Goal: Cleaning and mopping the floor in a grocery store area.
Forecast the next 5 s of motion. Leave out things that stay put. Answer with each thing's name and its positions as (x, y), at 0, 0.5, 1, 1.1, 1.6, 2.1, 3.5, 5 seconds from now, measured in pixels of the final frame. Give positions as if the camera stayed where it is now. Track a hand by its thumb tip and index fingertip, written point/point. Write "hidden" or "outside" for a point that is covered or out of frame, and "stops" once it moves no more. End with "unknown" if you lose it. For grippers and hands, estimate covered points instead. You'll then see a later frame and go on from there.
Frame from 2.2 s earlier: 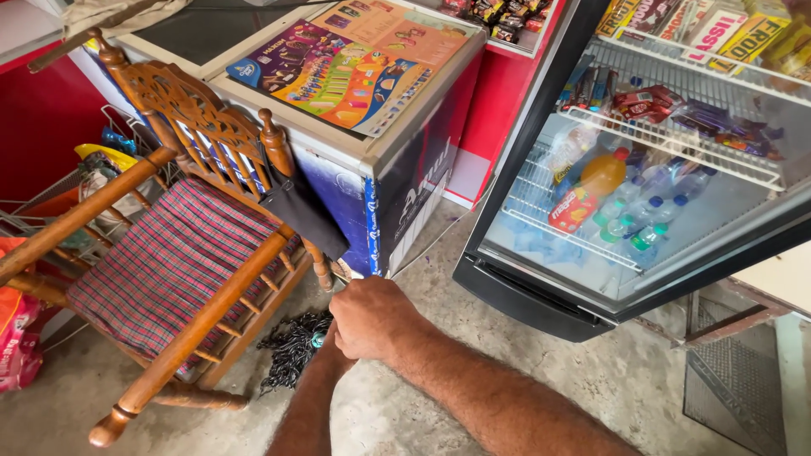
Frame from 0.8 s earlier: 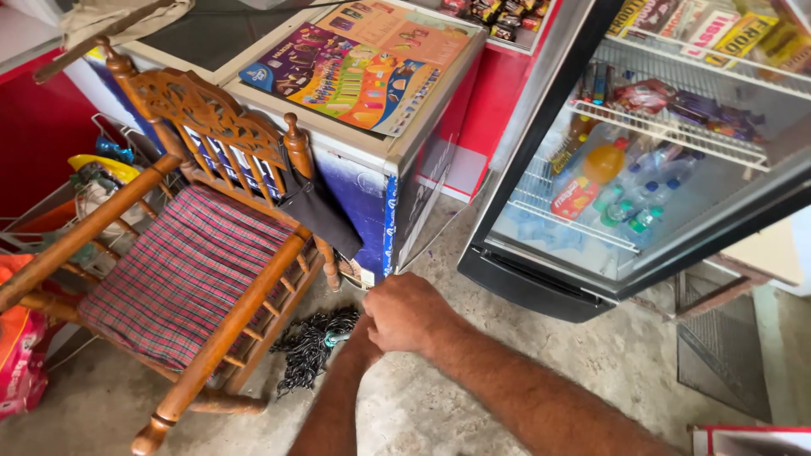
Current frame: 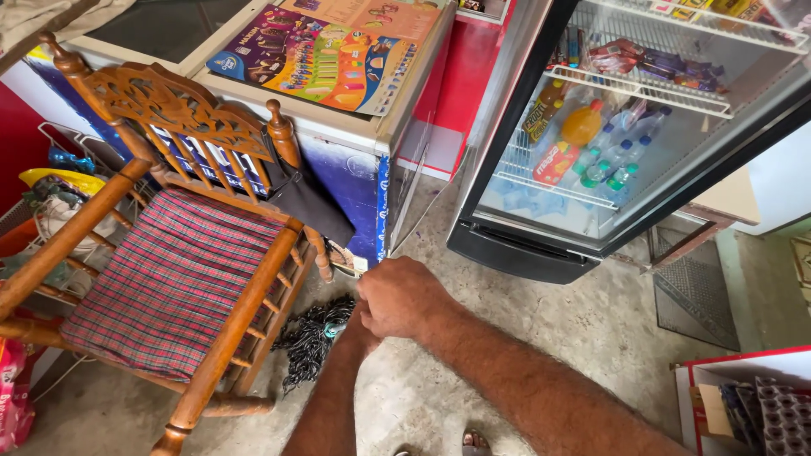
black string mop: (317, 337) (316, 337) (320, 340) (321, 341) (330, 342) (336, 342) (336, 341) (301, 353)
left hand: (401, 313)/(398, 291) (399, 312)/(399, 303) (399, 311)/(394, 296) (399, 311)/(392, 294) (407, 317)/(395, 295) (409, 312)/(402, 298) (417, 316)/(402, 296) (412, 318)/(402, 319)
right hand: (371, 316)/(381, 303) (372, 312)/(383, 299) (376, 311)/(385, 301) (377, 308)/(385, 299) (395, 315)/(396, 304) (398, 304)/(396, 301) (404, 306)/(400, 302) (392, 311)/(395, 300)

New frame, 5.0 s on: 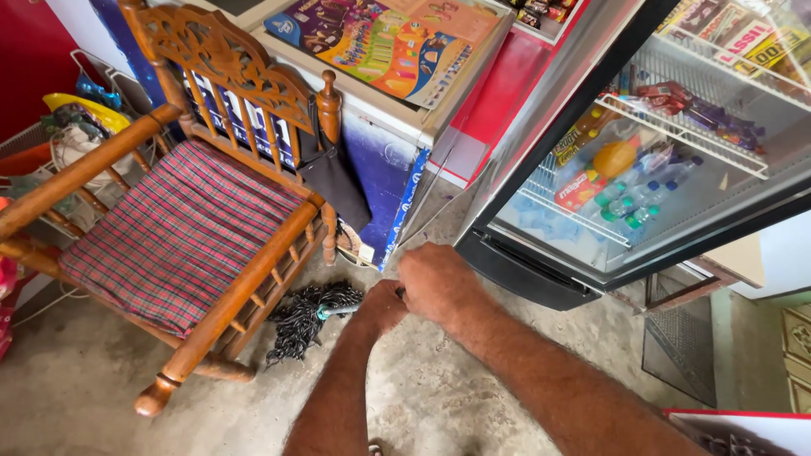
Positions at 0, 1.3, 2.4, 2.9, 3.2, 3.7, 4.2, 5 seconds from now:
black string mop: (314, 315) (315, 327) (337, 277) (403, 284) (360, 286) (375, 291) (372, 335) (386, 426)
left hand: (423, 306)/(413, 306) (390, 343)/(390, 328) (414, 293)/(419, 299) (477, 310)/(474, 315) (441, 305)/(435, 312) (453, 306)/(437, 314) (455, 339)/(440, 351) (485, 438)/(469, 441)
right hand: (414, 293)/(419, 284) (373, 342)/(357, 337) (415, 242)/(426, 279) (503, 257)/(498, 292) (490, 252)/(481, 284) (452, 256)/(454, 293) (494, 279)/(483, 313) (492, 444)/outside

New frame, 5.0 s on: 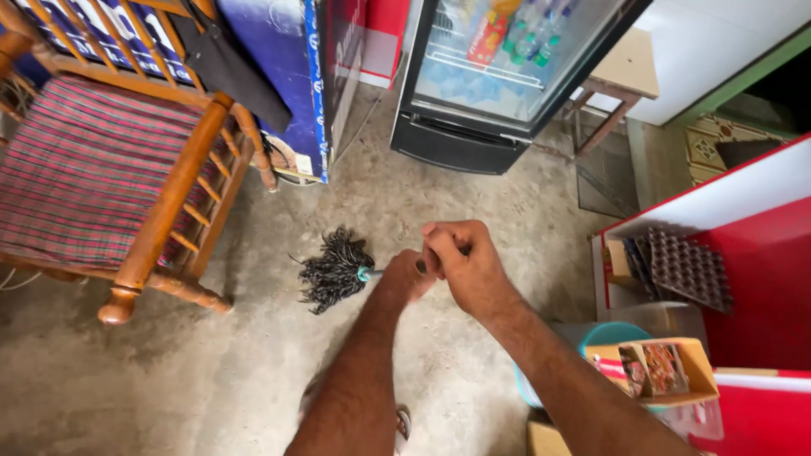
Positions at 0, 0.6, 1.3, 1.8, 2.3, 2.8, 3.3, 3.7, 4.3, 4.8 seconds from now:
black string mop: (347, 272) (238, 322) (121, 385) (8, 445) outside outside outside outside outside outside
left hand: (443, 270)/(432, 280) (354, 296)/(343, 305) (254, 332)/(246, 328) (166, 390)/(164, 388) (136, 369)/(139, 367) (108, 306)/(92, 292) (89, 303)/(81, 294) (85, 294)/(78, 301) (44, 279)/(41, 286) outside/(8, 262)
right hand: (426, 231)/(439, 273) (318, 268)/(323, 305) (123, 330)/(146, 366) outside outside outside outside outside outside outside

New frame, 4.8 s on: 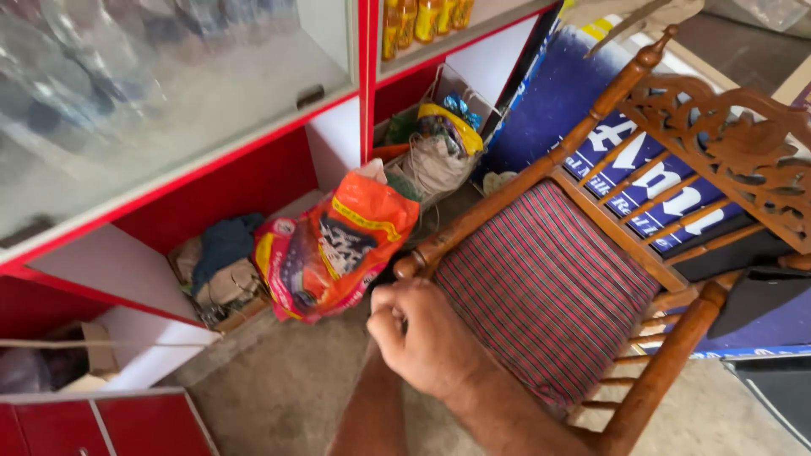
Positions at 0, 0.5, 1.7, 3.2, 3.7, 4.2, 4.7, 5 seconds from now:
black string mop: (384, 318) (378, 280) (385, 283) (404, 193) (400, 196) (395, 199) (368, 251) (227, 363)
left hand: (442, 319)/(440, 321) (391, 314)/(399, 317) (291, 263)/(301, 266) (359, 209)/(373, 203) (398, 194)/(408, 188) (421, 206)/(392, 202) (396, 255)/(368, 262) (344, 297)/(327, 296)
right hand: (373, 305)/(382, 315) (326, 321)/(335, 340) (289, 303)/(297, 310) (315, 201)/(322, 210) (360, 174)/(364, 184) (381, 147)/(383, 168) (366, 197)/(371, 223) (337, 255)/(339, 275)

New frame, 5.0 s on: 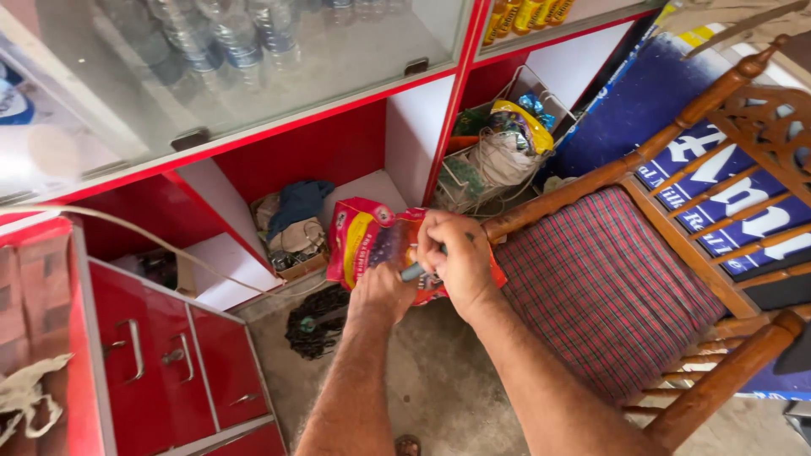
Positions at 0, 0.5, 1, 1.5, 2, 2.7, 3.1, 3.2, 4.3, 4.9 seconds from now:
black string mop: (317, 322) (271, 333) (305, 357) (433, 340) (342, 403) (405, 409) (407, 385) (406, 385) (399, 362) (404, 364)
left hand: (419, 275)/(397, 273) (365, 307)/(354, 300) (425, 298)/(413, 304) (526, 290)/(504, 293) (416, 318)/(402, 325) (485, 316)/(477, 299) (490, 327)/(482, 300) (488, 326)/(480, 300) (465, 320)/(463, 295) (464, 319)/(465, 301)
right hand: (437, 229)/(436, 249) (360, 266)/(356, 295) (411, 258)/(415, 294) (528, 259)/(527, 291) (399, 290)/(397, 330) (461, 345)/(462, 350) (427, 302)/(440, 309) (426, 305)/(439, 312) (421, 328)/(437, 331) (402, 321)/(426, 327)

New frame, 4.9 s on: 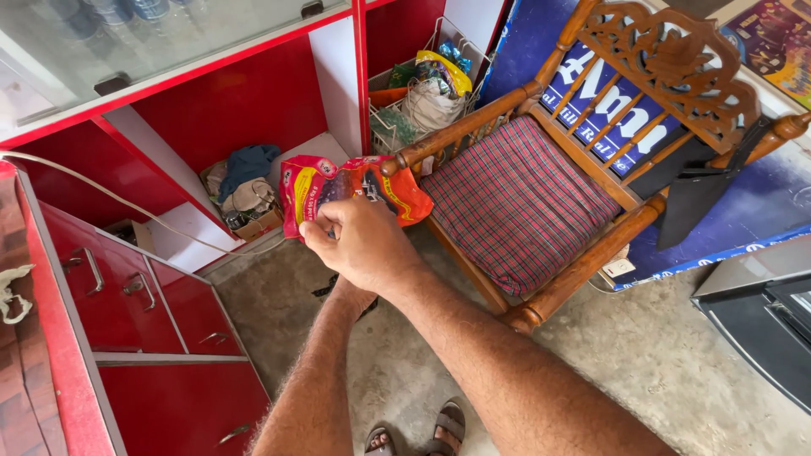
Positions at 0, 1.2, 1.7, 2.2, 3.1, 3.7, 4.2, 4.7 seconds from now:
black string mop: (329, 286) (328, 299) (321, 309) (319, 310) (313, 311) (297, 294) (304, 281) (296, 283)
left hand: (392, 255)/(395, 241) (400, 262)/(393, 242) (405, 261)/(393, 240) (405, 258)/(393, 237) (407, 255)/(392, 231) (363, 226)/(377, 225) (410, 243)/(407, 233) (395, 234)/(400, 227)
right hand: (304, 228)/(331, 237) (298, 226)/(320, 240) (299, 224)/(324, 242) (304, 217)/(320, 235) (312, 212)/(324, 233) (302, 201)/(301, 228) (352, 165)/(354, 214) (344, 175)/(332, 201)

